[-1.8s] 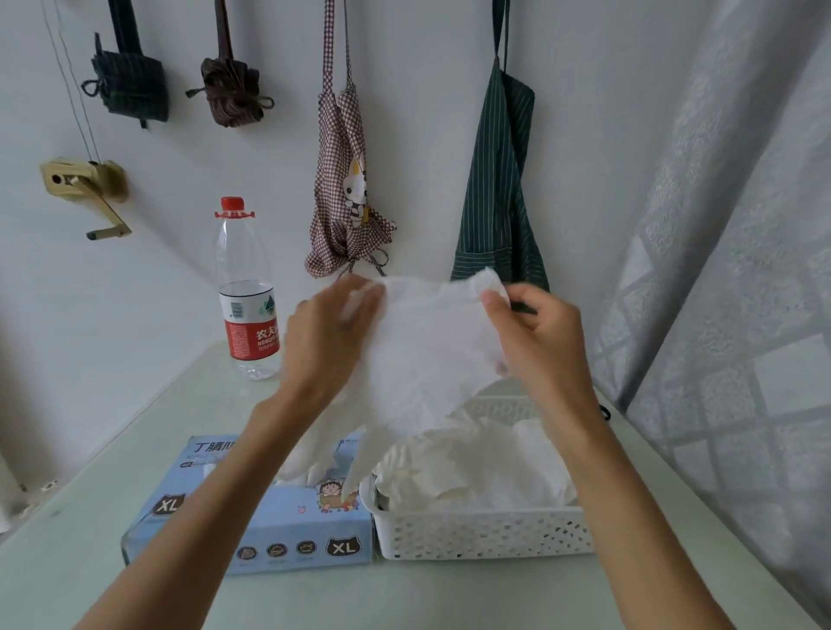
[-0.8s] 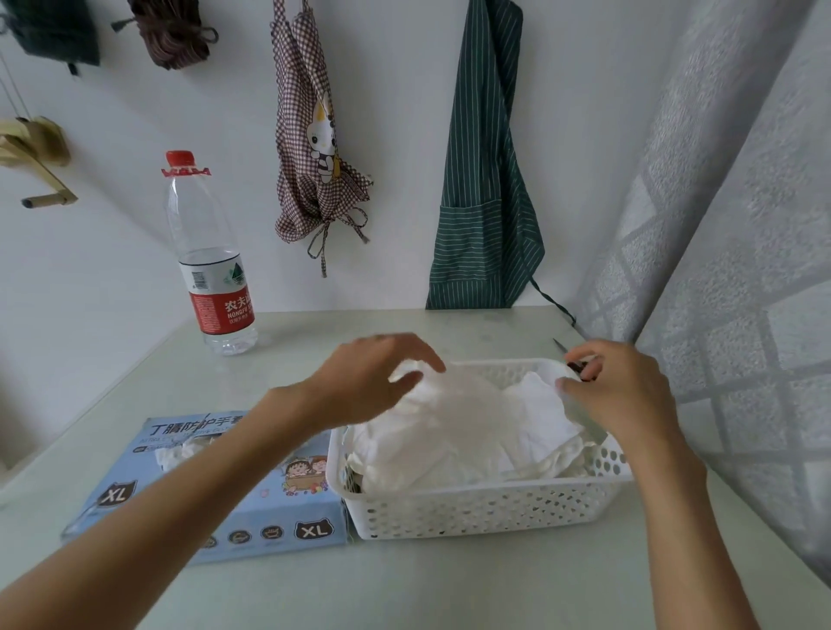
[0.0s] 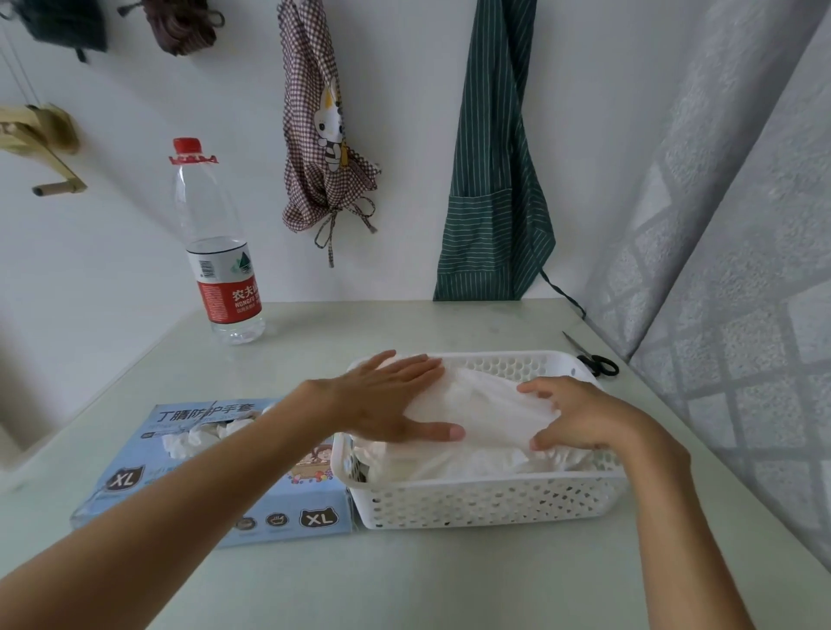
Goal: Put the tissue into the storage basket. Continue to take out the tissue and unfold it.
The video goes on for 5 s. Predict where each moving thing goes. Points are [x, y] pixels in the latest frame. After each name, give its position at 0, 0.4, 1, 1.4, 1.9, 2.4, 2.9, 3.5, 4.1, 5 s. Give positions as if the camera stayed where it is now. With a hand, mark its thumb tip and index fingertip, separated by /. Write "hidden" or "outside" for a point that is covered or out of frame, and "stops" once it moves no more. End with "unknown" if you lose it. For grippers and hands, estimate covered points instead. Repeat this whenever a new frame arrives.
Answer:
white disposable glove: [274, 431] [274, 431] [274, 431] [259, 432] [247, 422] [246, 422] [246, 409] [258, 400] [296, 382] [348, 359]
left hand: [453, 431]/[445, 362] [412, 383]/[417, 355] [254, 380]/[276, 370] [235, 457]/[252, 413] [229, 408]/[236, 375] [225, 422]/[227, 415] [242, 398]/[244, 390] [204, 419]/[204, 404] [234, 448]/[251, 430] [358, 348]/[362, 350]
right hand: [527, 443]/[513, 381] [518, 410]/[500, 360] [427, 410]/[416, 371] [248, 429]/[262, 409] [228, 384]/[242, 376] [244, 430]/[258, 426] [248, 405]/[265, 399] [312, 370]/[326, 369] [310, 352]/[302, 331] [389, 330]/[392, 269]

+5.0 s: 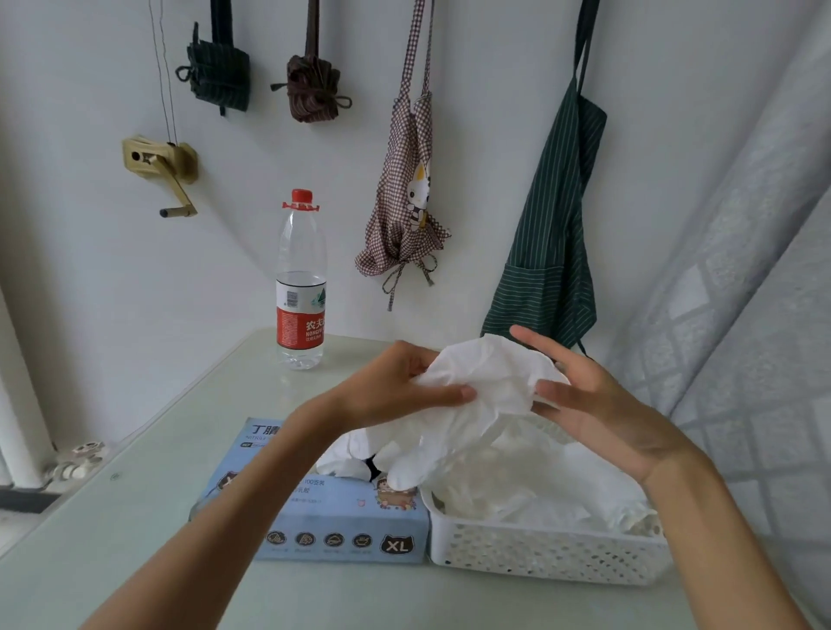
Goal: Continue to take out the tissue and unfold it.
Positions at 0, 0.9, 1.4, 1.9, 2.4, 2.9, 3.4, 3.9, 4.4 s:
white disposable glove: [461, 403] [539, 399] [549, 371] [540, 344] [544, 352] [598, 419] [551, 396] [488, 347] [547, 473]
left hand: [471, 395]/[466, 396] [481, 366]/[485, 348] [470, 354]/[472, 345] [462, 305]/[465, 303] [459, 314]/[459, 313] [514, 394]/[510, 358] [498, 349]/[504, 359] [452, 283]/[458, 286] [491, 409]/[497, 403]
right hand: [533, 388]/[502, 333] [586, 397]/[584, 384] [614, 315]/[599, 323] [620, 292]/[609, 312] [624, 282]/[622, 293] [597, 311]/[576, 304] [612, 297]/[607, 297] [576, 284]/[573, 310] [593, 437]/[603, 401]

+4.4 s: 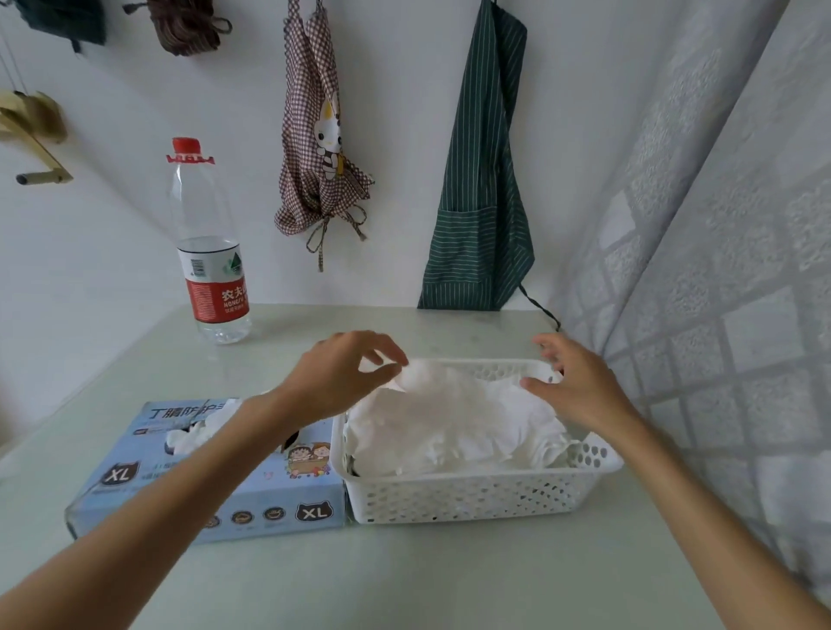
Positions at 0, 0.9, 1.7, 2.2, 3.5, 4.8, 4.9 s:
white disposable glove: [210, 429] [210, 429] [143, 438] [155, 414] [176, 418] [426, 279] [415, 279]
left hand: [405, 362]/[413, 355] [411, 459]/[393, 379] [204, 446]/[229, 406] [210, 366]/[222, 358] [284, 406]/[271, 386] [386, 246]/[398, 281] [377, 232]/[391, 267]
right hand: [518, 377]/[529, 340] [507, 437]/[504, 376] [248, 436]/[260, 409] [269, 380]/[266, 388] [265, 432]/[281, 378] [505, 174]/[501, 183] [500, 163]/[497, 171]

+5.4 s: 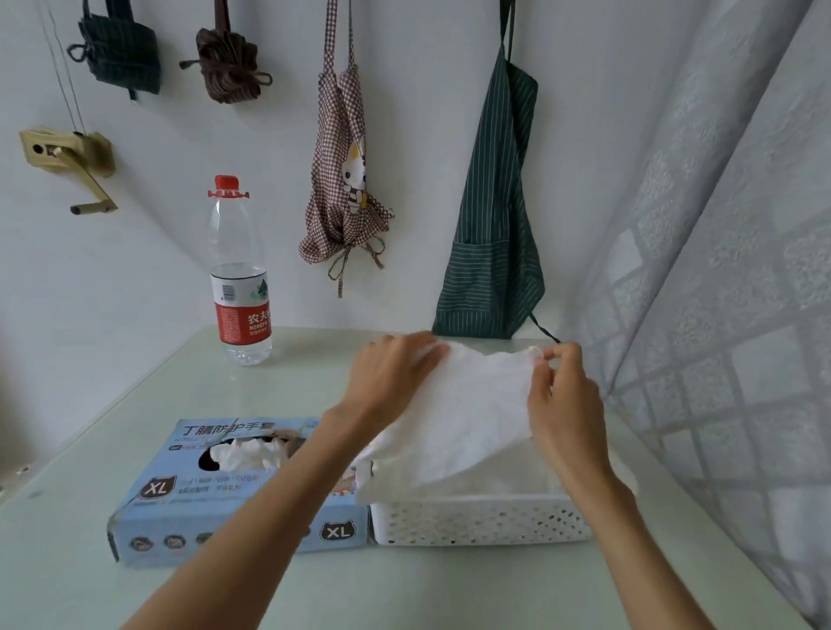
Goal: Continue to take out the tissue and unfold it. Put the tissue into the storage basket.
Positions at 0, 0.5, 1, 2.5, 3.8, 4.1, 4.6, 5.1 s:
white disposable glove: [454, 416] [477, 443] [472, 449] stops
white disposable glove: [249, 455] [249, 455] [249, 455] [249, 455] [273, 440] [272, 415] [289, 400] [272, 388]
left hand: [443, 338]/[431, 352] [475, 381]/[464, 354] [462, 472]/[460, 394] [230, 475]/[233, 410] [275, 441]/[268, 374] [255, 402]/[258, 409] [247, 367]/[264, 372] [230, 379]/[246, 369]
right hand: [541, 352]/[537, 357] [560, 405]/[562, 394] [474, 445]/[472, 402] [297, 430]/[295, 425] [292, 391]/[301, 403] [278, 397]/[302, 384] [320, 361]/[319, 367] [249, 422]/[293, 379]

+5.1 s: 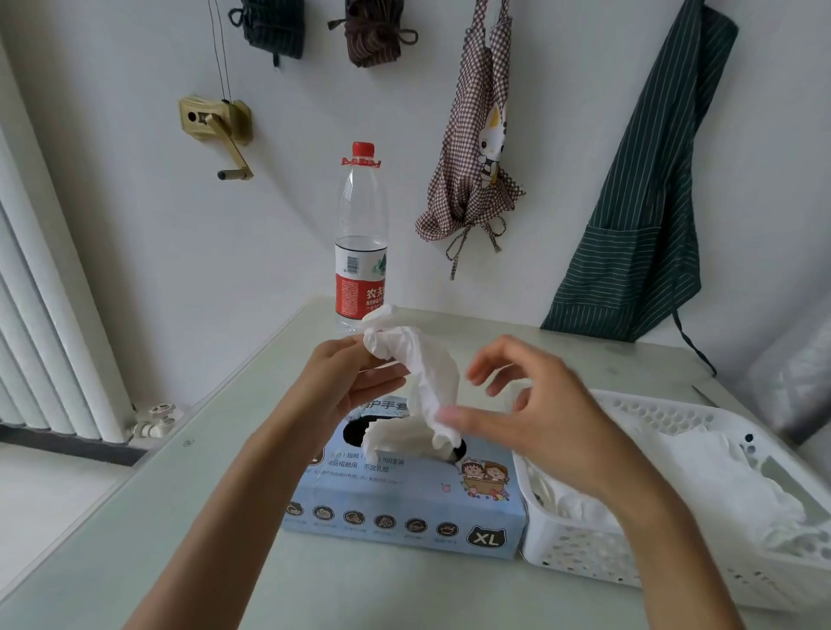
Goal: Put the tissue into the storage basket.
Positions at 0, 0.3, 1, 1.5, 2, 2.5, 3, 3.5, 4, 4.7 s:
white disposable glove: [426, 370] [427, 373] [478, 405] [635, 353] [736, 347] [681, 462] [644, 469] [672, 472] stops
left hand: [380, 355]/[400, 346] [375, 343]/[386, 348] [423, 368]/[430, 360] [521, 305]/[526, 320] [584, 283]/[597, 302] [604, 371]/[595, 375] [605, 355]/[589, 343] [674, 504]/[585, 399] [612, 520]/[583, 416] [600, 516]/[545, 404]
right hand: [434, 409]/[466, 365] [462, 390]/[467, 388] [502, 395]/[487, 376] [691, 254]/[690, 267] [830, 263]/[820, 261] [744, 390]/[739, 394] [690, 409]/[715, 394] [654, 471]/[645, 433] [657, 506]/[669, 451] [692, 499]/[691, 422]

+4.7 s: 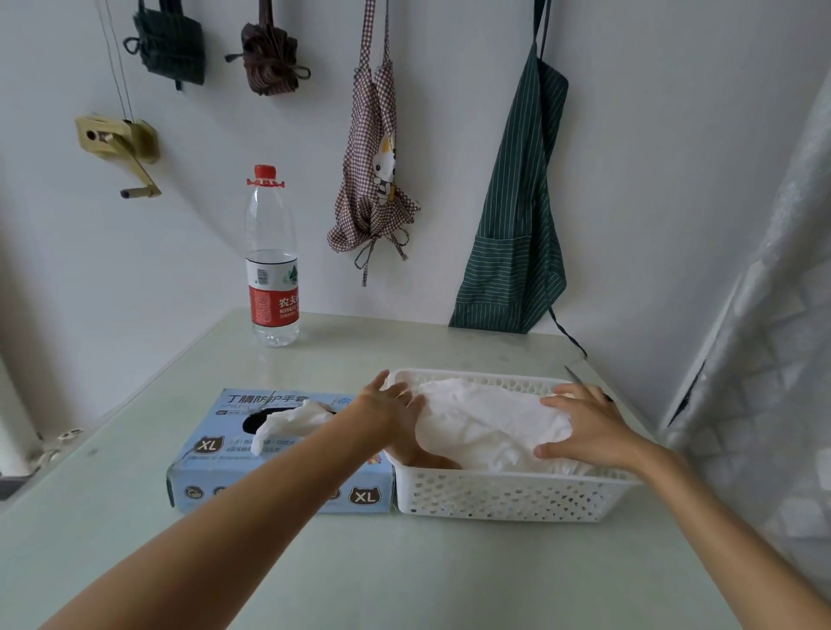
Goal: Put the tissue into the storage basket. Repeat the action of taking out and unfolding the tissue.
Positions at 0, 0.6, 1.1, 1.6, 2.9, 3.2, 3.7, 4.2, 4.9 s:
white disposable glove: [292, 422] [299, 421] [293, 425] [301, 410] [289, 405] [283, 407] [279, 422] [329, 386] [356, 363]
left hand: [453, 467]/[424, 387] [283, 424]/[284, 414] [312, 400]/[315, 389] [294, 386]/[303, 373] [286, 373]/[283, 363] [318, 393]/[335, 334] [318, 395]/[304, 355] [339, 360]/[343, 354] [337, 335]/[336, 350]
right hand: [528, 449]/[536, 391] [341, 403]/[338, 376] [311, 401]/[313, 405] [338, 381]/[335, 388] [330, 390]/[342, 396] [319, 382]/[318, 379] [320, 383]/[332, 385] [359, 343]/[355, 312] [424, 313]/[410, 310]

